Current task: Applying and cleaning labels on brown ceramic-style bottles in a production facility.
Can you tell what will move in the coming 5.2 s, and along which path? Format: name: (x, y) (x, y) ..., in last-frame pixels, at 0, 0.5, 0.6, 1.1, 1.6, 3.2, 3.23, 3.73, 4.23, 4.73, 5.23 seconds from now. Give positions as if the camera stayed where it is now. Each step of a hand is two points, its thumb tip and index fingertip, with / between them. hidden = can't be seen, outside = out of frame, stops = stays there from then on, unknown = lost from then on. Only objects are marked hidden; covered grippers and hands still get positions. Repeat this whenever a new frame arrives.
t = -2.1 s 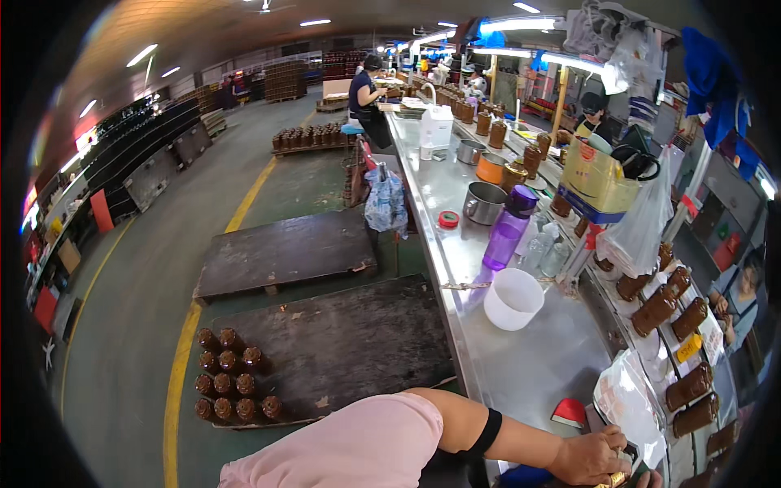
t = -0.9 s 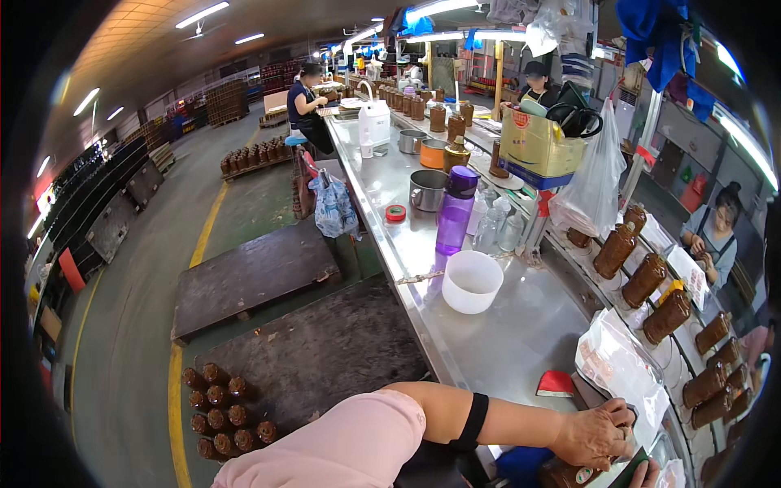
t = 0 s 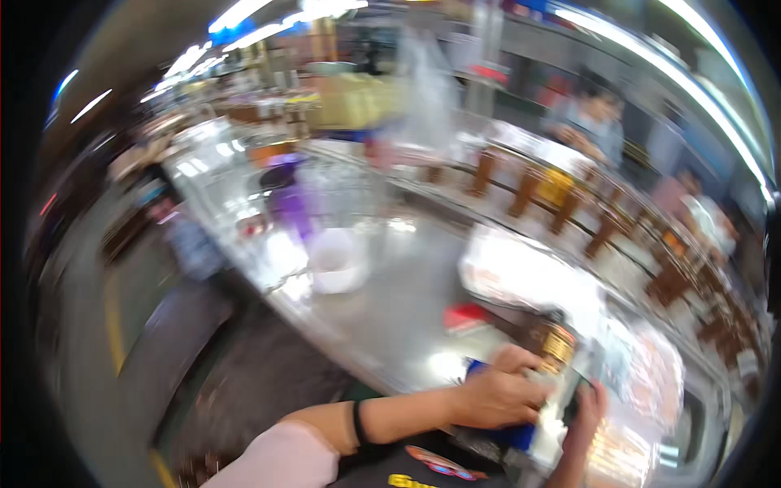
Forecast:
brown embossed bottle with gold characters: (545, 354) (519, 369) (518, 368) (512, 366) (516, 371) (527, 369) stops
dark green squeegee card: (576, 400) (542, 411) (541, 410) (542, 407) (538, 419) (570, 393) (570, 393) (568, 398) (570, 357) (562, 369) (560, 368)
left hand: (526, 416)/(547, 391) (487, 407)/(506, 369) (485, 406)/(503, 365) (486, 408)/(492, 360) (487, 414)/(499, 366) (520, 419)/(547, 381) (519, 420)/(546, 384) (513, 443)/(529, 418) (529, 397)/(542, 362) (531, 383)/(545, 349) (541, 367)/(551, 333)
right hand: (578, 388)/(578, 379) (546, 406)/(547, 396) (543, 405)/(546, 395) (544, 403)/(546, 394) (544, 411)/(546, 403) (574, 387)/(579, 381) (574, 387)/(579, 381) (570, 393)/(575, 387) (570, 350)/(572, 341) (572, 354)/(568, 352) (568, 353)/(565, 354)

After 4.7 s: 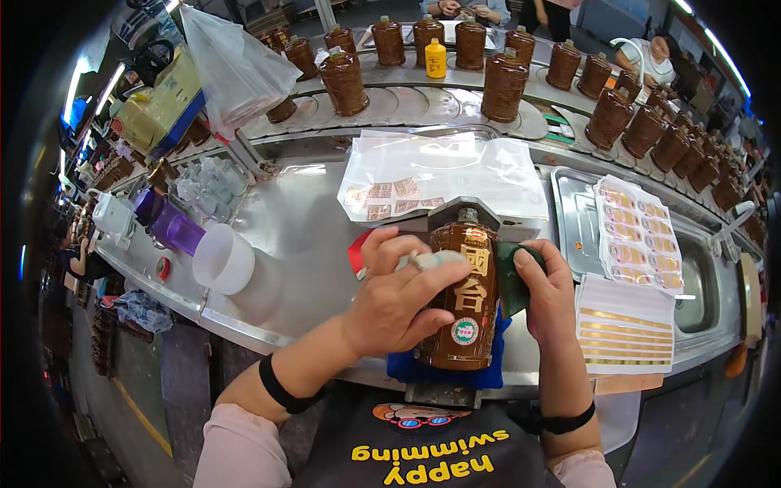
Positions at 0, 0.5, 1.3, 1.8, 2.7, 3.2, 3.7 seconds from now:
brown embossed bottle with gold characters: (461, 293) (461, 289) (459, 292) (453, 289) (434, 272) stops
dark green squeegee card: (514, 276) (510, 276) (492, 217) (512, 230) (511, 362) (510, 358) (509, 354)
left hand: (460, 319)/(467, 265) (465, 294)/(467, 242) (463, 277)/(449, 226) (446, 288)/(416, 227) (405, 337)/(400, 297) (403, 332)/(398, 293) (399, 328)/(396, 291)
right hand: (519, 253)/(515, 251) (513, 254)/(511, 254) (484, 195)/(484, 192) (506, 210)/(507, 210) (512, 352)/(515, 345) (512, 347)/(514, 340) (509, 344)/(511, 336)

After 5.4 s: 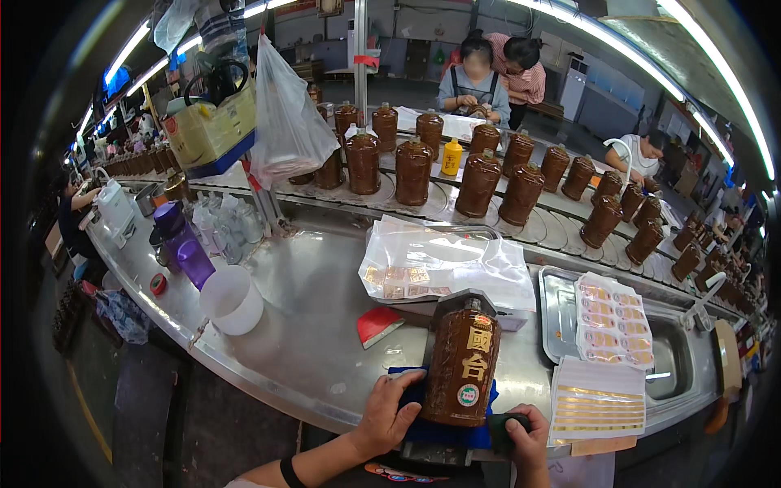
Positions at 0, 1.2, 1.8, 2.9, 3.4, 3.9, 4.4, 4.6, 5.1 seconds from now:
dark green squeegee card: (504, 431) (499, 428) (501, 300) (459, 419) (495, 392) (560, 346) (534, 353) (546, 360) (551, 358)
left hand: (422, 407)/(417, 373) (417, 403)/(412, 371) (470, 397)/(466, 342) (428, 436)/(427, 395) (450, 431)/(447, 377) (431, 409)/(407, 346) (435, 425)/(421, 354) (385, 320)/(377, 294) (366, 268)/(353, 272)
right hand: (507, 422)/(509, 416) (504, 420)/(507, 413) (494, 288)/(495, 285) (469, 424)/(471, 410) (502, 377)/(501, 375) (561, 337)/(552, 325) (534, 352)/(526, 337) (540, 356)/(532, 342) (548, 354)/(540, 342)

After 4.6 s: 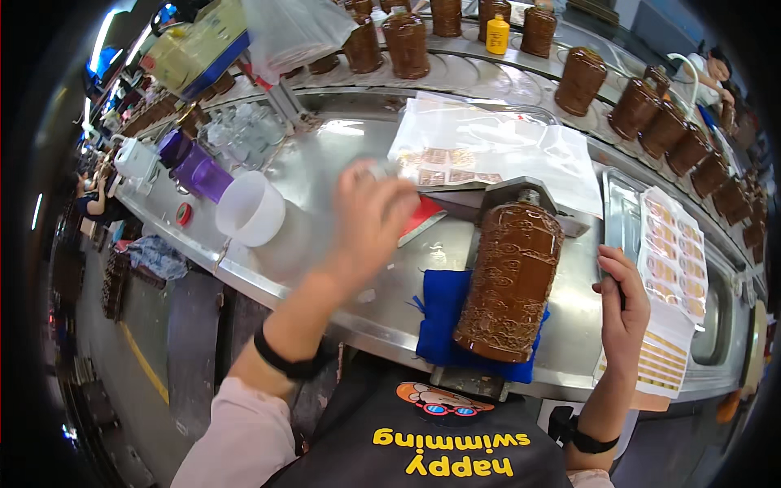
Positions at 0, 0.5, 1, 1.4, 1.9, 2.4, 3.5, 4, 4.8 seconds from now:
dark green squeegee card: (613, 288) (618, 285) (609, 282) (607, 281) (603, 278) (597, 279) (592, 289) (587, 281) (592, 277)
left hand: (418, 216)/(408, 183) (399, 154)/(385, 161) (389, 158)/(380, 163) (396, 154)/(391, 153) (397, 153)/(394, 154) (393, 152)/(389, 150) (392, 145)/(380, 157) (390, 154)/(380, 163) (396, 140)/(396, 141)
right hand: (606, 280)/(599, 260) (615, 279)/(608, 261) (599, 274)/(597, 258) (601, 267)/(597, 253) (595, 263)/(589, 249) (590, 264)/(585, 250) (583, 280)/(579, 264) (582, 275)/(577, 260) (584, 270)/(581, 255)

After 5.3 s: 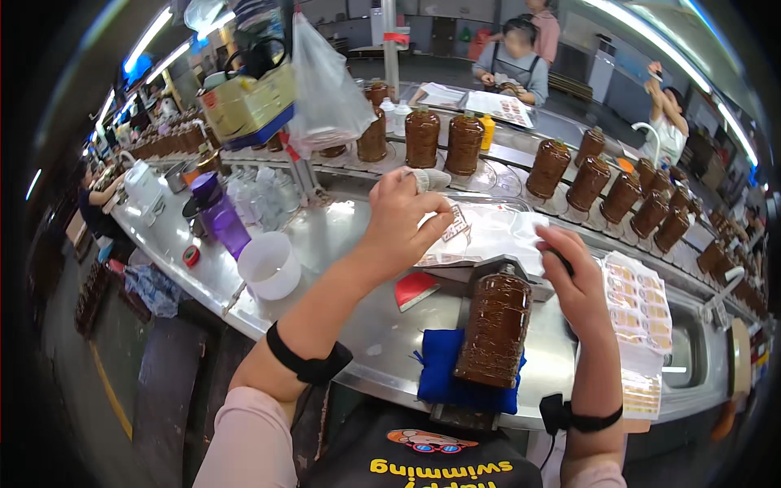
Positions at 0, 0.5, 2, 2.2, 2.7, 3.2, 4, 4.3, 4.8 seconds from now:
dark green squeegee card: (559, 260) (524, 258) (509, 265) (502, 260) (495, 268) (487, 271) (472, 258) (468, 257) (474, 275)
small square gold-character decal: (453, 224) (469, 251) (472, 254) (464, 251) (457, 252) (453, 253) (447, 261) (443, 259) (439, 264)
left hand: (448, 223)/(444, 213) (465, 245)/(458, 242) (473, 246)/(474, 249) (464, 245)/(467, 250) (456, 247)/(459, 253) (447, 243)/(450, 254) (449, 262)/(448, 262) (445, 261)/(446, 263) unknown
right hand: (546, 259)/(539, 233) (499, 260)/(504, 259) (477, 284)/(497, 261) (471, 285)/(484, 261) (480, 271)/(482, 261) (472, 269)/(478, 264) (461, 278)/(467, 268) stops

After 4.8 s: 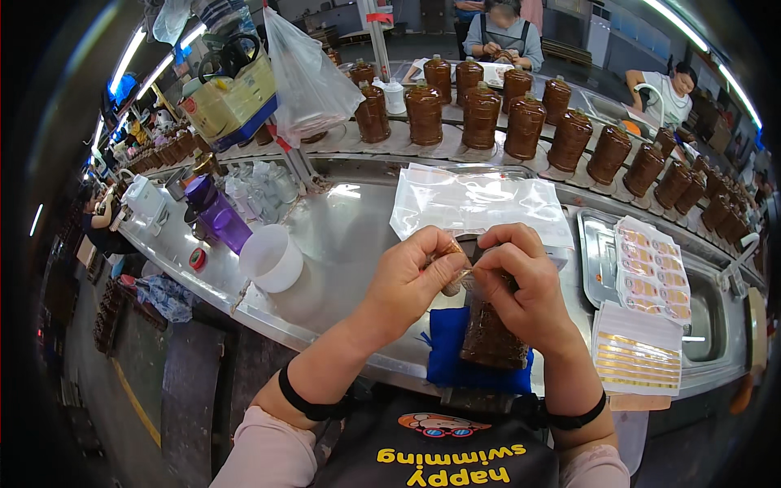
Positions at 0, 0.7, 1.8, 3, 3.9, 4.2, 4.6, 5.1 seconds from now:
small square gold-character decal: (456, 259) (438, 265) (422, 257) (516, 190) (427, 167) (398, 173) stops
clear decal backing film: hidden (467, 283) (447, 272) hidden (470, 181) (463, 181) (459, 179) (457, 184)
right hand: (478, 275)/(488, 269) (471, 274)/(475, 268) (458, 268)/(465, 261) (514, 180)/(517, 178) (467, 179)/(475, 178) (463, 180)/(471, 179) (464, 171)/(470, 166) (458, 179)/(465, 167)

